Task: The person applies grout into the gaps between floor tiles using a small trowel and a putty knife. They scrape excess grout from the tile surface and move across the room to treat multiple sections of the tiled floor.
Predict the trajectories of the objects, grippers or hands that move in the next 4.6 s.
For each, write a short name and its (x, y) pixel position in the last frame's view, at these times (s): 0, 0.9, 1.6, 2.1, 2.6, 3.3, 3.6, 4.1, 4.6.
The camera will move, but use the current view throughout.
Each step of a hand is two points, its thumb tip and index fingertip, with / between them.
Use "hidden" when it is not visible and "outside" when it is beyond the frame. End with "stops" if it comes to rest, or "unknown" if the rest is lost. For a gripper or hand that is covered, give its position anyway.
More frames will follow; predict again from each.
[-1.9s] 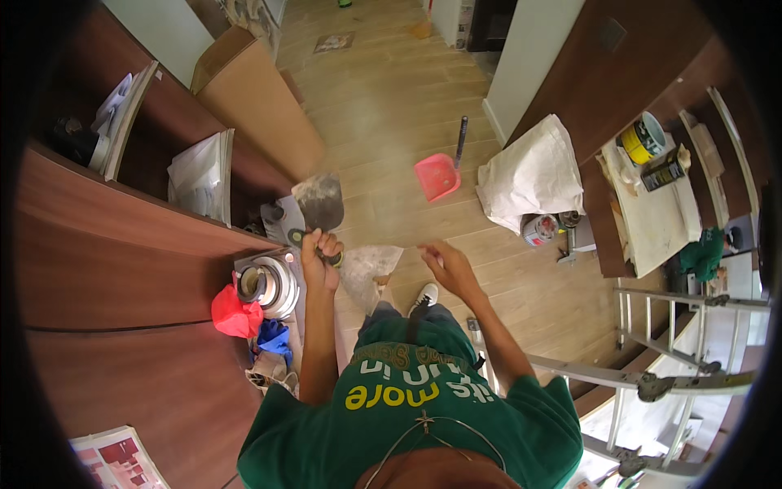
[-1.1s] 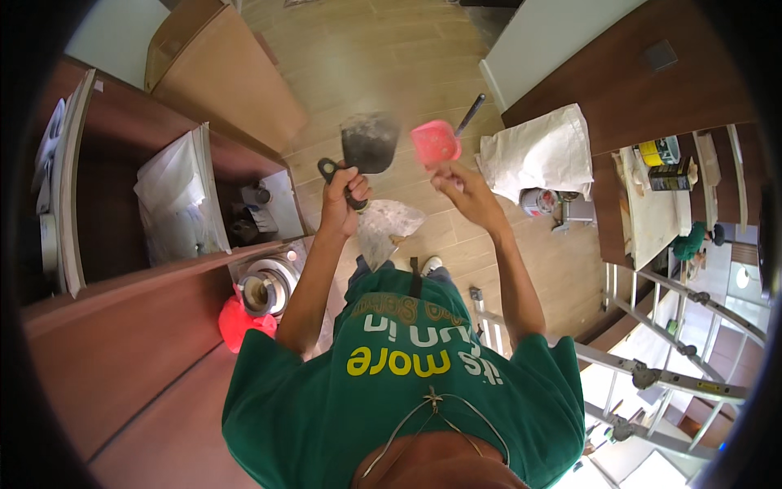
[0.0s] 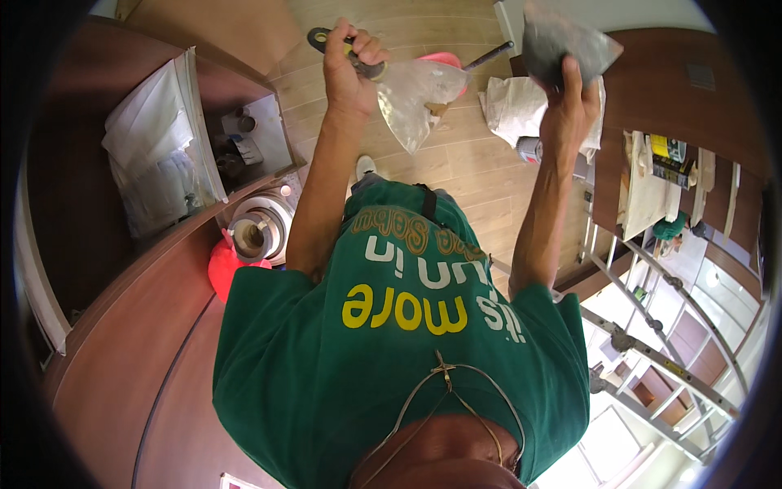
wide putty knife with black and yellow handle: (391, 83) (407, 38) (403, 46) (400, 42) (413, 56) (396, 99) (375, 145) (345, 171) (288, 186)
small dark flat scraper blade: (567, 49) (465, 62) (505, 87) (486, 87) (472, 95) (458, 138) (448, 192) (423, 217) (350, 226)
left hand: (343, 23)/(349, 37) outside/(359, 3) (346, 9)/(353, 21) (335, 7)/(347, 20) (351, 7)/(357, 24) (335, 43)/(344, 64) (309, 94)/(321, 109) (282, 129)/(297, 145) (223, 149)/(238, 161)
right hand: (575, 61)/(565, 49) (498, 79)/(473, 61) (511, 92)/(500, 82) (491, 109)/(478, 88) (507, 125)/(479, 103) (485, 161)/(463, 140) (461, 210)/(447, 194) (436, 241)/(420, 227) (384, 238)/(350, 229)

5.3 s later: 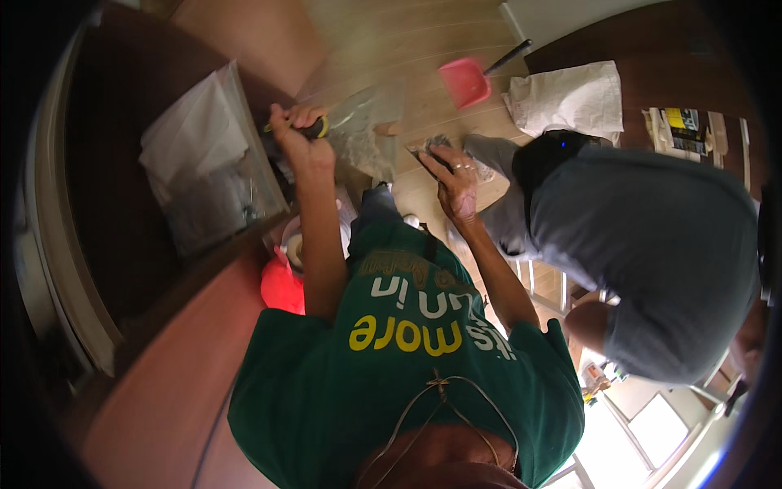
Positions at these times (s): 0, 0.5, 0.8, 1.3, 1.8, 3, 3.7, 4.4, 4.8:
wide putty knife with black and yellow handle: (342, 127) (335, 62) (371, 15) outside outside outside stops
small dark flat scraper blade: (433, 153) (478, 214) (468, 197) (510, 26) outside (490, 32) stops
left hand: (272, 105)/(283, 118) (271, 25)/(278, 40) outside outside outside outside stops
right hand: (440, 170)/(426, 155) (477, 216)/(480, 213) (466, 200)/(469, 196) (513, 31)/(510, 23) outside (488, 35)/(490, 30) stops

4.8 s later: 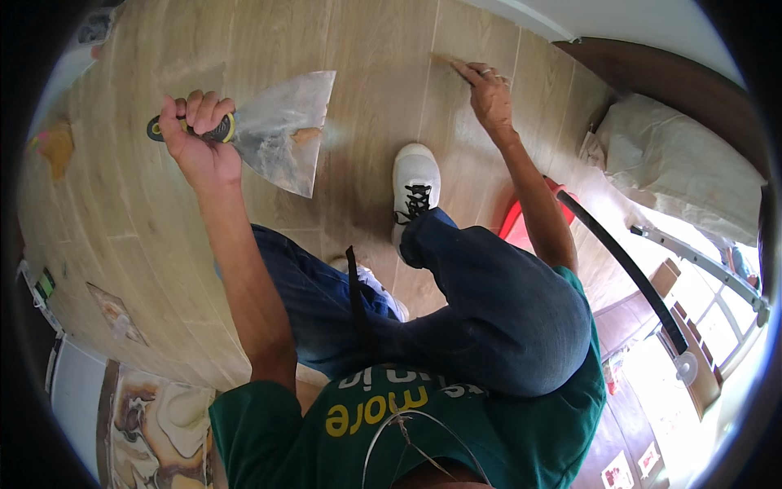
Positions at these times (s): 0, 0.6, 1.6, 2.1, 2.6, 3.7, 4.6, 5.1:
wide putty knife with black and yellow handle: (252, 128) (264, 126) (277, 114) (293, 105) (277, 105) stops
small dark flat scraper blade: (457, 65) (468, 70) (466, 84) (366, 116) (503, 84) (511, 87) (513, 94) (503, 95)
left hand: (162, 104)/(177, 117) (180, 91)/(191, 109) (196, 84)/(206, 99) (216, 68)/(228, 87) (200, 71)/(210, 86) (203, 74)/(213, 91) stops
right hand: (477, 83)/(459, 66) (473, 87)/(456, 66) (477, 101)/(459, 78) (403, 142)/(361, 124) (514, 99)/(501, 80) (521, 104)/(508, 83) (527, 108)/(513, 88) (514, 106)/(499, 87)

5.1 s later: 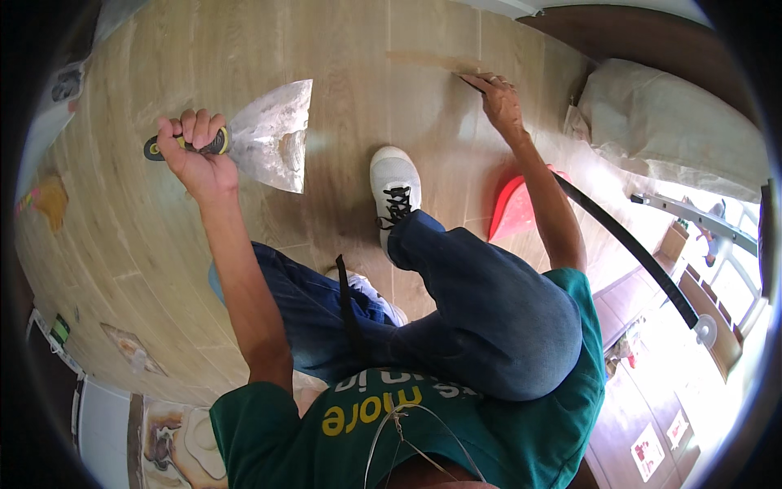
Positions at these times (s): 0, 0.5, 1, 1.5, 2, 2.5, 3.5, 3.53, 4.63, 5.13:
wide putty knife with black and yellow handle: (242, 139) (243, 141) (244, 142) (247, 143) (271, 140) (252, 143) (252, 151) (253, 150) (252, 138) hidden
small dark flat scraper blade: (474, 82) (487, 77) (470, 70) (452, 84) (357, 131) (462, 61) (326, 131) (325, 136) (456, 58) (392, 54)
left hand: (161, 123)/(175, 135) (158, 124)/(173, 138) (158, 126)/(173, 139) (165, 132)/(181, 141) (184, 133)/(203, 140) (163, 136)/(181, 145) (167, 137)/(191, 146) (168, 136)/(191, 145) (168, 123)/(188, 134) unknown
right hand: (487, 91)/(468, 75) (499, 88)/(480, 72) (483, 82)/(464, 65) (458, 99)/(448, 80) (366, 150)/(341, 144) (465, 74)/(465, 60) (371, 142)/(330, 134) (370, 147)/(329, 141) (450, 71)/(451, 57) (394, 68)/(399, 59)

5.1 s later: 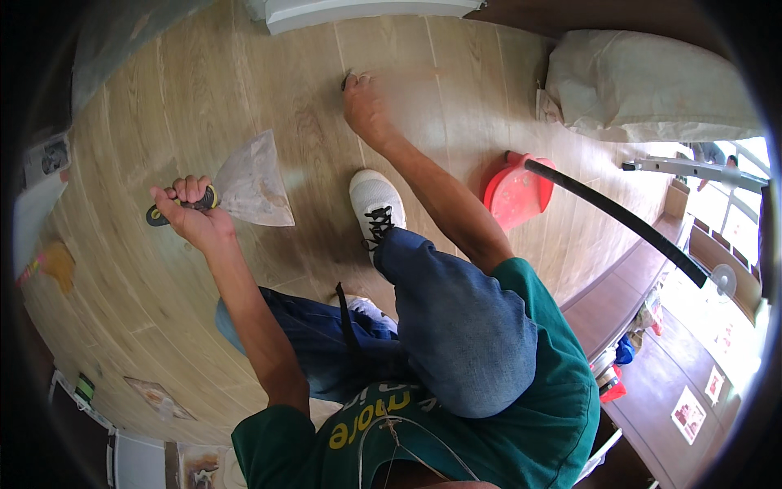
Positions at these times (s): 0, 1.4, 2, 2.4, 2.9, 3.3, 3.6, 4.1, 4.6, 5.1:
wide putty knife with black and yellow handle: hidden (219, 202) (245, 187) (218, 201) hidden hidden outside outside hidden outside
small dark flat scraper blade: (348, 81) (437, 74) (355, 139) (361, 144) (328, 240) (304, 338) (292, 405) (144, 432) (84, 414) (102, 418)
right hand: (353, 94)/(356, 84) (447, 88)/(436, 69) (363, 152)/(344, 142) (361, 156)/(339, 150) (515, 203)/(502, 194) (493, 301)/(477, 285) (303, 419)/(288, 395) (148, 439)/(142, 425) (84, 416)/(82, 410) (103, 422)/(100, 410)

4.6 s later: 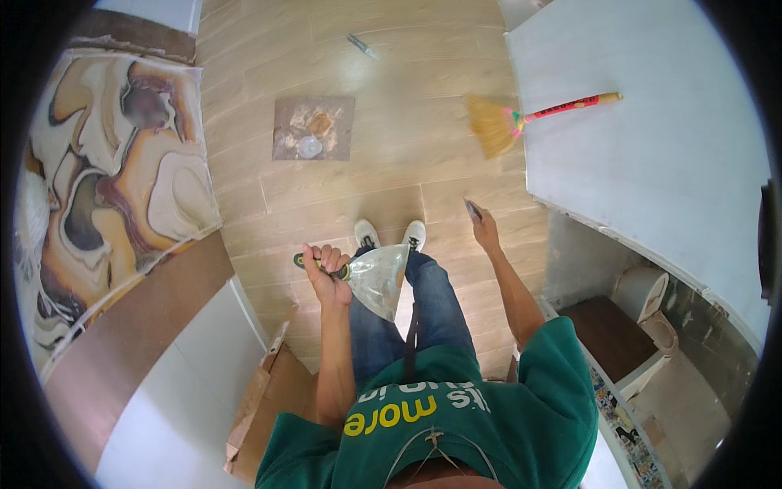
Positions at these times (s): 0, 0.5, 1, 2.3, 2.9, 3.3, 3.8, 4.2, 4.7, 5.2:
wide putty knife with black and yellow handle: (357, 273) (271, 183) (269, 89) outside outside outside hidden hidden hidden outside
small dark flat scraper blade: (472, 210) (455, 226) (428, 199) (426, 63) outside (330, 3) outside hidden hidden outside
left hand: (303, 246)/(317, 258) (226, 157)/(235, 168) (228, 65)/(234, 73) outside outside unknown
right hand: (474, 217)/(471, 204) (455, 227)/(454, 215) (430, 201)/(428, 194) (421, 58)/(424, 62) outside outside/(337, 2) outside unknown

